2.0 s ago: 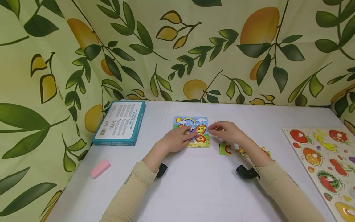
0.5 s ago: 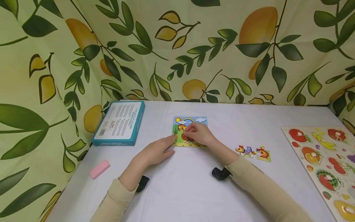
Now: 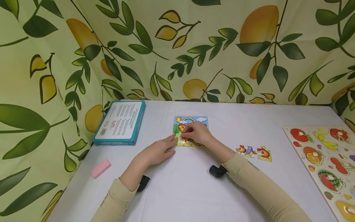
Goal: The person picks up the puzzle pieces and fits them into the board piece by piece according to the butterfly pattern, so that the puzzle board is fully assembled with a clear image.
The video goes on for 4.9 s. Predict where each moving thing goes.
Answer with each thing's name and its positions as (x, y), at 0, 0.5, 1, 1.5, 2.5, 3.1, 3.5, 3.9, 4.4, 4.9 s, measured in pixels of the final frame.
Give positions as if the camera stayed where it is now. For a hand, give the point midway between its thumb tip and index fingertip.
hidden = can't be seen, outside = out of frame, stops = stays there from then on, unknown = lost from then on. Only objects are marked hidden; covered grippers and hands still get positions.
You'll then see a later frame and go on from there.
purple butterfly body puzzle piece: (247, 150) (247, 150) (247, 150) (247, 150) (247, 150) (247, 150) (247, 150) (247, 151) (203, 137) (191, 136)
right hand: (184, 136) (185, 136) (185, 135) (184, 135) (185, 134) (186, 136) (221, 138) (253, 154) (210, 135) (196, 135)

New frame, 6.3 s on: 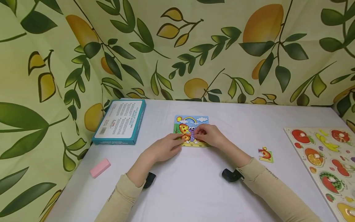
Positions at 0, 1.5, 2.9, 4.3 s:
orange wing corner puzzle piece: (266, 155) (266, 154) (204, 140) (204, 140)
left hand: (185, 145) (194, 147) (198, 150) (197, 150)
right hand: (197, 137) (272, 159) (207, 135) (207, 135)

